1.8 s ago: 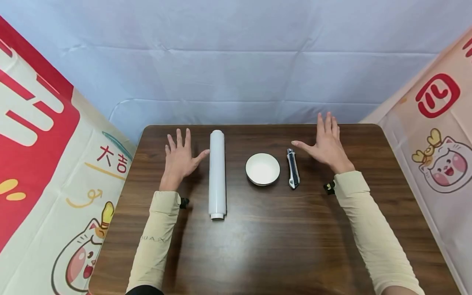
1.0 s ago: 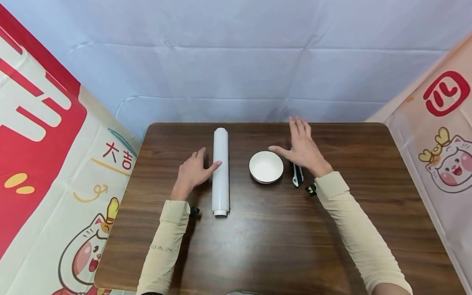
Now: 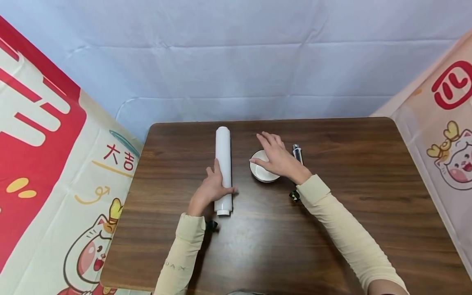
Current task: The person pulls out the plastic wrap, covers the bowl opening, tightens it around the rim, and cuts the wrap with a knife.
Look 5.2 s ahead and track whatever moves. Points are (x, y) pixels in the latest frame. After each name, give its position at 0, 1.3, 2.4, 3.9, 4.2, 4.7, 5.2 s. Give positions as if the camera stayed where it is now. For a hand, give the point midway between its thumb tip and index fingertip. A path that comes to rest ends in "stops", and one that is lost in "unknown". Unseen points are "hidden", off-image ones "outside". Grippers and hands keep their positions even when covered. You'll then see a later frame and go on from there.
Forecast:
roll of plastic wrap: (223, 170) (237, 167) (245, 143) (245, 143) (243, 142) (259, 140) (269, 144)
black and silver utility knife: (298, 157) hidden (300, 169) hidden (348, 174) stops
left hand: (231, 173) (228, 196) (222, 155) (222, 154) (215, 152) (229, 144) (237, 141)
right hand: (260, 148) (255, 141) (301, 149) (297, 131) (285, 126) (304, 133) (315, 143)

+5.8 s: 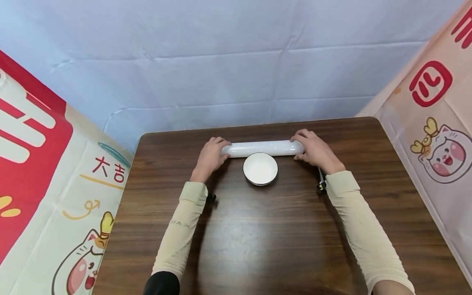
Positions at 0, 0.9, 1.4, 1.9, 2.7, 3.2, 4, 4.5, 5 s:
left hand: (236, 150) (249, 146) (255, 147) (256, 147) (250, 138) (251, 140) (249, 139) (253, 143) (235, 146)
right hand: (298, 149) (283, 144) (277, 141) (277, 138) (289, 132) (297, 132) (291, 135) stops

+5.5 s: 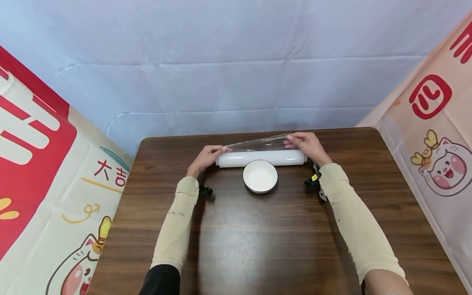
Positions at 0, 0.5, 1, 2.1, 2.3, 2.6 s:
left hand: (236, 149) (235, 140) (234, 135) (232, 124) (231, 121) (230, 118)
right hand: (292, 137) (291, 135) (292, 130) (292, 122) (292, 118) (291, 114)

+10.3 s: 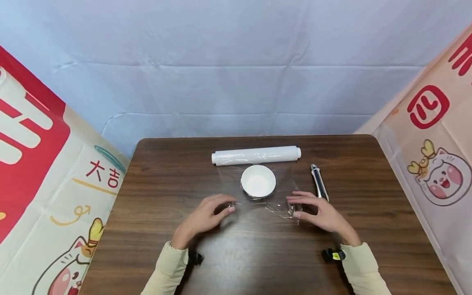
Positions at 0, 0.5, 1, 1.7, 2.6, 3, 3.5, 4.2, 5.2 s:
left hand: (241, 206) (243, 187) (243, 177) (247, 184) (247, 177) (247, 178) (248, 184) (247, 179) (247, 184)
right hand: (296, 207) (287, 188) (283, 175) (279, 176) (283, 175) (279, 173) (279, 175) (278, 175) (276, 178)

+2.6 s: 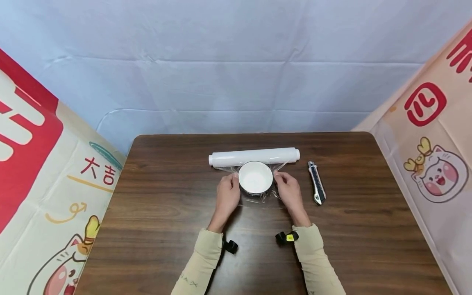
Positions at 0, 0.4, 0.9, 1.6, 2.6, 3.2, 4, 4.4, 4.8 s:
left hand: (244, 175) (244, 175) (246, 182) (245, 176) (245, 181) (252, 189) (248, 189) (247, 193) (243, 192)
right hand: (281, 172) (277, 170) (276, 172) (276, 172) (274, 175) (265, 186) (272, 188) (278, 184) (276, 182)

